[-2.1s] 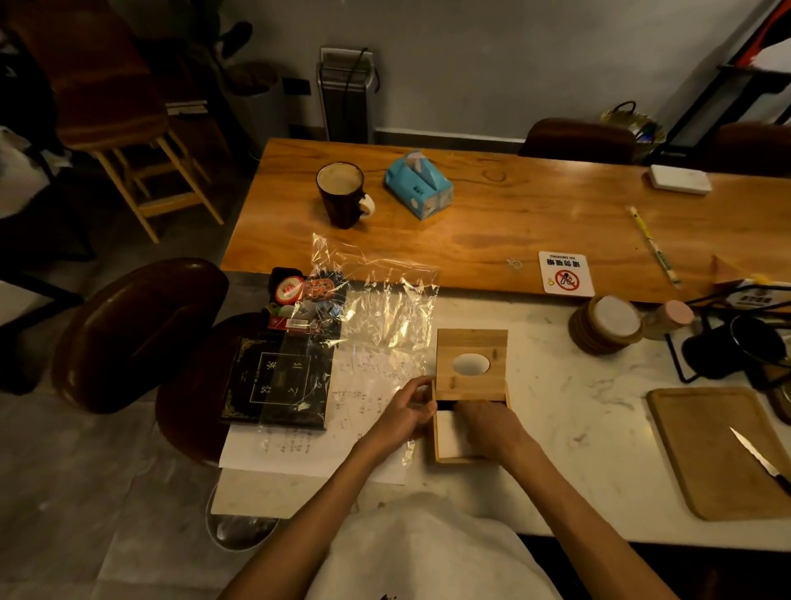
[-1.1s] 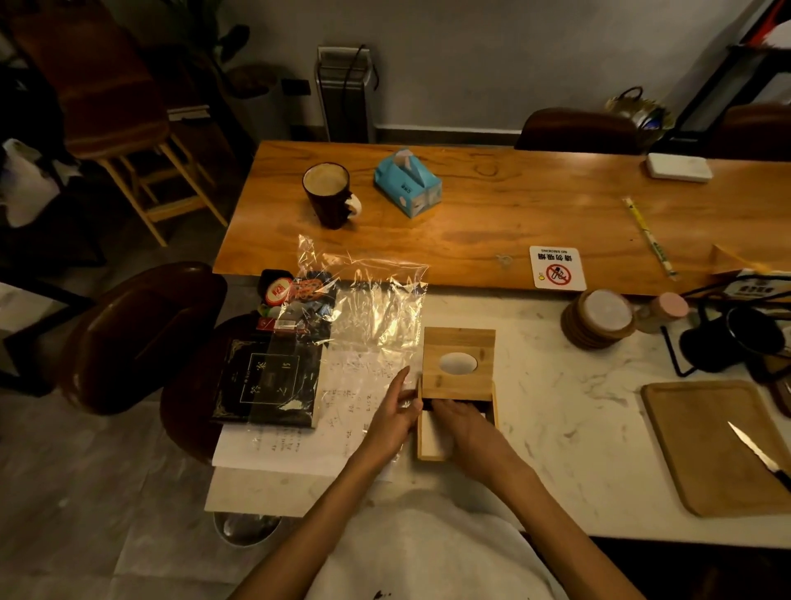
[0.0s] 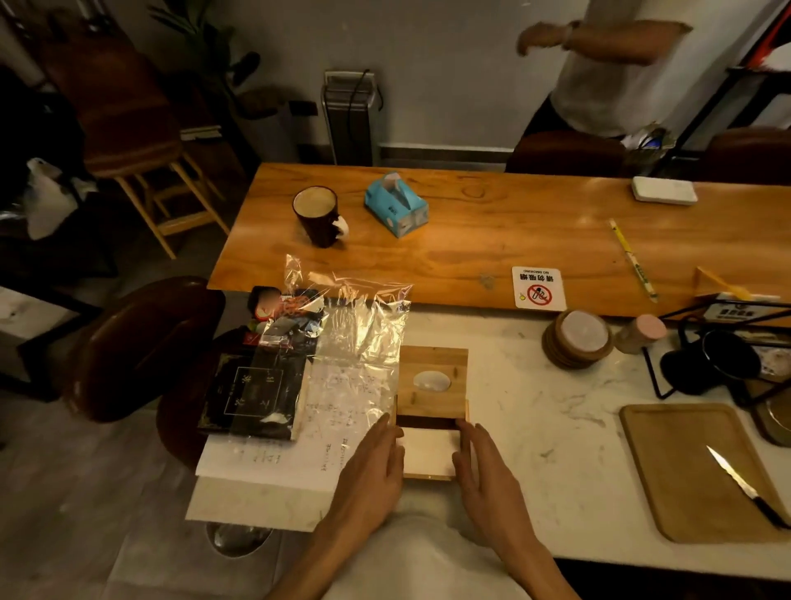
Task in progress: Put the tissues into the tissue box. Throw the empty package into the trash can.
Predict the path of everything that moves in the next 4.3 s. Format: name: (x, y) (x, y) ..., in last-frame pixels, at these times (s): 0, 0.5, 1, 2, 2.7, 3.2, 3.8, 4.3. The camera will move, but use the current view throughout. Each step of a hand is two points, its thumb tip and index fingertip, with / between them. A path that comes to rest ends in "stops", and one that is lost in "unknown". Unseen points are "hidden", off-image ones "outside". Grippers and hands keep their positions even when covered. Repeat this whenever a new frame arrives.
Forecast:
wooden tissue box: (431, 423) (466, 373) (479, 359) (461, 366) stops
clear plastic package: (336, 359) (336, 359) (336, 359) (336, 359) (332, 356) (320, 301) (60, 35) outside
left hand: (406, 442)/(408, 422) (439, 342)/(428, 343) (449, 313)/(457, 313) (439, 366)/(435, 331) (273, 326)/(275, 326) (248, 324)/(231, 288) outside outside
right hand: (456, 450)/(459, 420) (511, 348)/(492, 354) (529, 318)/(515, 328) (494, 378)/(507, 343) (387, 369)/(387, 368) (392, 310)/(391, 297) (277, 46)/outside (260, 36)/(185, 27)

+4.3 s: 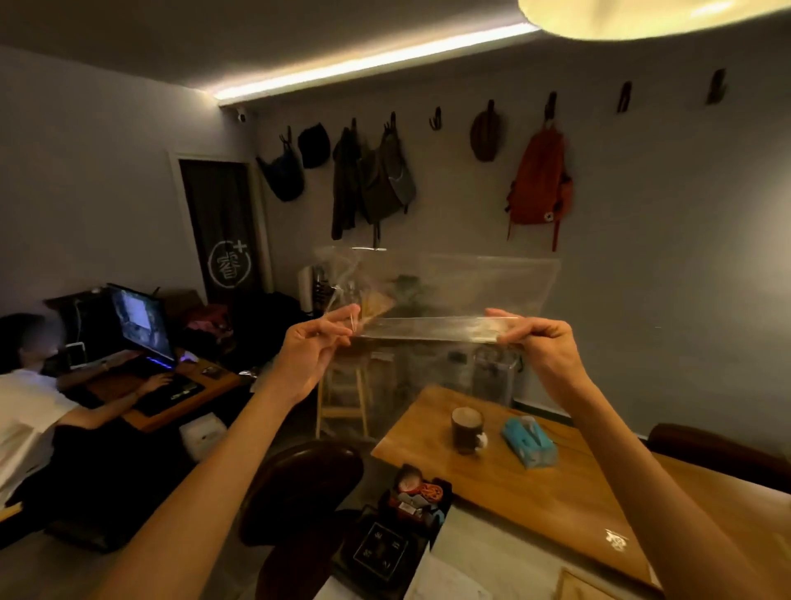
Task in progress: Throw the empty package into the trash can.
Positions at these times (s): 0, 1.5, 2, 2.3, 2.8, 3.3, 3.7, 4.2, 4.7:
clear plastic package: (433, 332) (380, 351) (335, 384) (270, 415) (199, 487) (239, 510) (180, 528) (135, 574) outside
left hand: (338, 336)/(354, 340) (308, 344)/(316, 343) (308, 368)/(321, 342) (242, 404)/(254, 396) (165, 476)/(179, 463) (173, 508)/(188, 501) (168, 512)/(182, 500) (121, 586)/(131, 580) outside
right hand: (507, 339)/(498, 338) (453, 329)/(461, 311) (338, 325)/(317, 284) (294, 346)/(357, 293) (256, 471)/(249, 458) (281, 473)/(278, 469) (206, 460)/(181, 452) (159, 584)/(165, 572) outside

